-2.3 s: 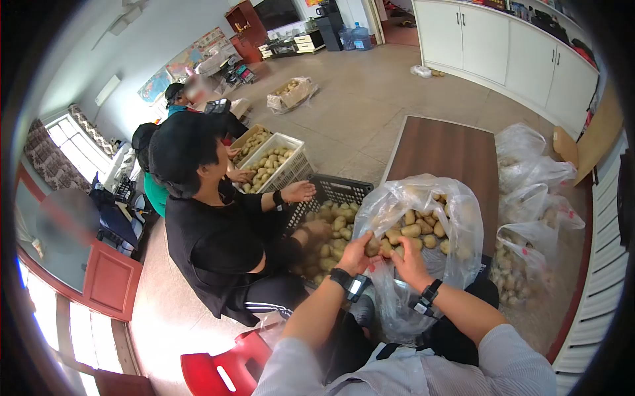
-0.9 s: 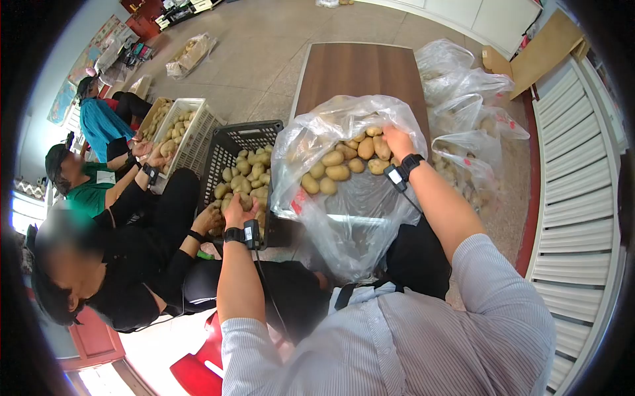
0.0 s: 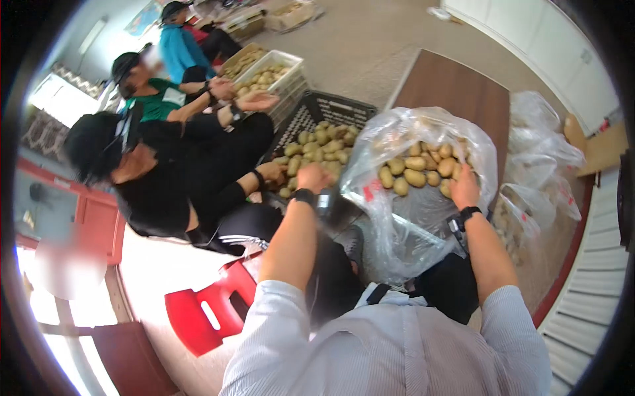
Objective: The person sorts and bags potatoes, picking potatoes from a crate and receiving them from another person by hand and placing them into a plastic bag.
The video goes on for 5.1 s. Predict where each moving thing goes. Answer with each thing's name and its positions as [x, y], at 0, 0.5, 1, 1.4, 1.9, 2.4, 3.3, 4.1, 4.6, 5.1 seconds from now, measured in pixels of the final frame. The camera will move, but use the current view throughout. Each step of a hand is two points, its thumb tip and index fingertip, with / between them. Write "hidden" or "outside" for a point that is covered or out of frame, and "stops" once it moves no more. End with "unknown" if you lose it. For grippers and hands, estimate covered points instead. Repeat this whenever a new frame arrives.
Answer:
large round potato: [457, 172] [441, 172] [395, 189] [390, 184] [352, 156] [320, 162] hidden hidden hidden hidden
small yellow potato: hidden hidden hidden hidden hidden [433, 183] [419, 191] [359, 178] [333, 169] [330, 178]
left hand: [320, 164]/[323, 165] [342, 159]/[345, 161] [385, 170]/[386, 179] [386, 170]/[389, 177] [339, 146]/[349, 149] [315, 158]/[317, 155] [325, 159]/[329, 160] [364, 164]/[364, 171] [329, 159]/[330, 161] [320, 161]/[320, 162]
right hand: [454, 180]/[463, 166] [438, 180]/[447, 167] [402, 181]/[399, 187] [404, 179]/[401, 183] [429, 192]/[433, 175] [429, 196]/[431, 179] [413, 197]/[419, 184] [409, 189]/[413, 177] [445, 188]/[459, 174] [447, 182]/[472, 173]

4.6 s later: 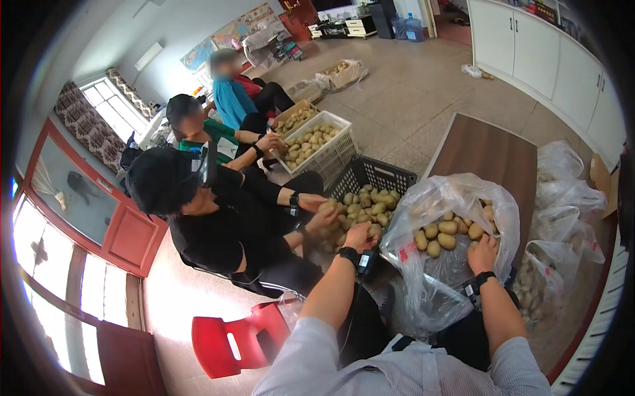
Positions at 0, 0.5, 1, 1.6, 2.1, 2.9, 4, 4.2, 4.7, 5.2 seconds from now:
oval yellow potato: [475, 245] [476, 245] [476, 246] [463, 251] [451, 256] [448, 258] [419, 246] [413, 236] [370, 221] [353, 225]
yellow-brown potato: hidden hidden hidden hidden hidden hidden [445, 239] [442, 239] [461, 247] [459, 248]
left hand: [371, 222]/[373, 223] [364, 222]/[363, 223] [362, 222]/[364, 224] [363, 223]/[365, 224] [363, 224]/[363, 225] [362, 232]/[357, 229] [421, 236]/[423, 242] [411, 227]/[415, 233] [372, 223]/[371, 218] [359, 226]/[356, 225]
right hand: [473, 249]/[486, 236] [475, 244]/[498, 234] [470, 249]/[494, 233] [457, 260]/[478, 239] [447, 267]/[461, 243] [448, 267]/[447, 257] [425, 247]/[428, 238] [437, 250]/[442, 238] [458, 264]/[462, 244] [461, 264]/[465, 245]

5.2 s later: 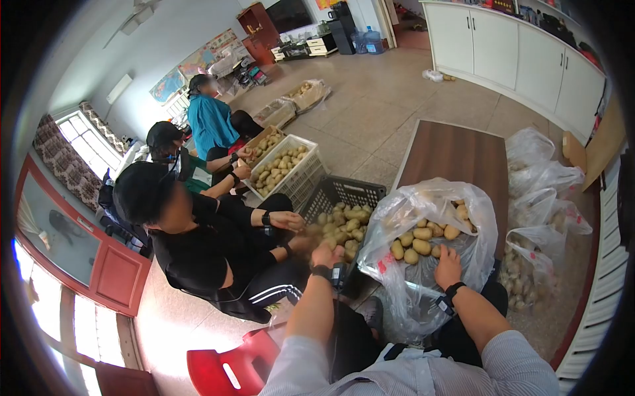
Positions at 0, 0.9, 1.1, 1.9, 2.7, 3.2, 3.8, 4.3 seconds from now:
yellow-brown potato: [437, 251] [429, 258] [411, 249] [358, 245] hidden hidden hidden hidden
left hand: [335, 245]/[332, 244] [367, 238]/[368, 239] [382, 241]/[385, 246] [359, 234]/[362, 239] [339, 238]/[340, 243] [336, 240]/[340, 244] [334, 242]/[337, 245] [332, 244]/[336, 246]
right hand: [442, 266]/[443, 247] [428, 246]/[425, 248] [405, 250]/[405, 244] [430, 262]/[430, 245] [433, 266]/[435, 256] [430, 263]/[438, 252] stops

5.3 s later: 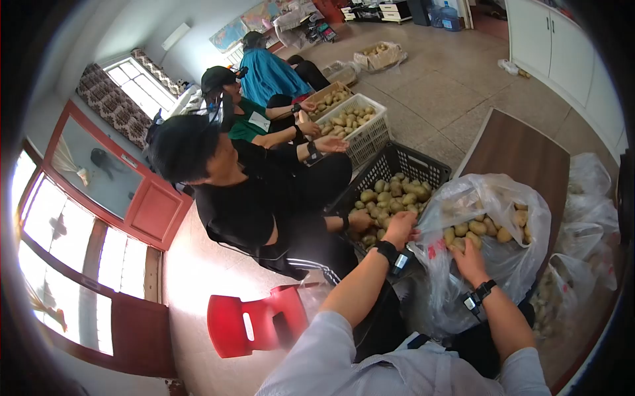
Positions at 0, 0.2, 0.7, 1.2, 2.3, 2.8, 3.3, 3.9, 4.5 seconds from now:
oval yellow potato: [457, 245] [443, 237] [422, 225] hidden hidden hidden hidden hidden hidden
left hand: [413, 211]/[414, 213] [433, 217]/[434, 224] [424, 214]/[426, 216] [392, 211]/[393, 209] [388, 218]/[384, 219] [427, 223]/[415, 217] [438, 236]/[424, 222] [438, 241]/[424, 225] [432, 240]/[424, 227]
right hand: [454, 249]/[464, 240] [439, 240]/[449, 234] [452, 239]/[457, 225] [464, 242]/[471, 221] [456, 259]/[458, 248] [444, 244]/[452, 225] [437, 242]/[443, 230] [438, 250]/[444, 231] [442, 250]/[445, 239]

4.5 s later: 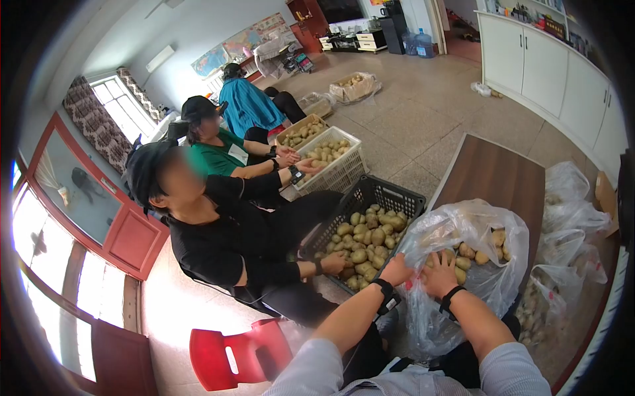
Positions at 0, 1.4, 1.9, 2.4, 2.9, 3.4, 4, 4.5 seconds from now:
oblong yellow potato: [433, 262] [433, 282] [435, 285] [426, 268] [388, 246] [366, 248] hidden hidden
left hand: [411, 269]/[402, 258] [416, 290]/[417, 280] [439, 296]/[443, 278] [434, 266]/[432, 267] [386, 241]/[389, 239] [364, 242]/[367, 242] [357, 245]/[360, 246] [354, 245]/[358, 245]
right hand: [422, 278]/[423, 267] [437, 296]/[433, 282] [440, 286]/[434, 286] [446, 294]/[451, 285] [450, 297]/[450, 287] [452, 298]/[452, 288] [451, 294]/[452, 285] [460, 281]/[457, 277]

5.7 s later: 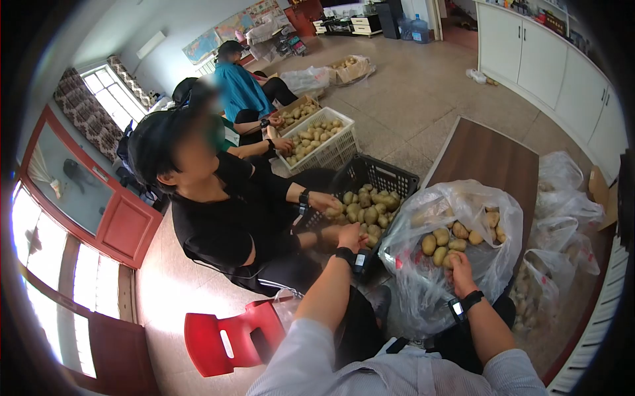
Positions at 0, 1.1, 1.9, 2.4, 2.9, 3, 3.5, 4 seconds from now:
small oval potato: [451, 259] [402, 230] [362, 227] hidden hidden hidden hidden hidden
plump yellow potato: [456, 245] [458, 245] [452, 258] [454, 252] [418, 252] [412, 251] [388, 233] [362, 227]
left hand: [357, 223]/[359, 223] [411, 231]/[410, 232] [369, 229]/[365, 228] [356, 221]/[358, 221] [401, 227]/[400, 233] [410, 232]/[411, 242] [390, 231]/[392, 229] [365, 224]/[365, 222]
right hand: [453, 257]/[452, 252] [445, 253]/[447, 248] [448, 268]/[456, 255] [450, 256]/[459, 252] [423, 251]/[423, 254] [419, 247]/[417, 252] [438, 258]/[442, 252] [435, 257]/[431, 244]

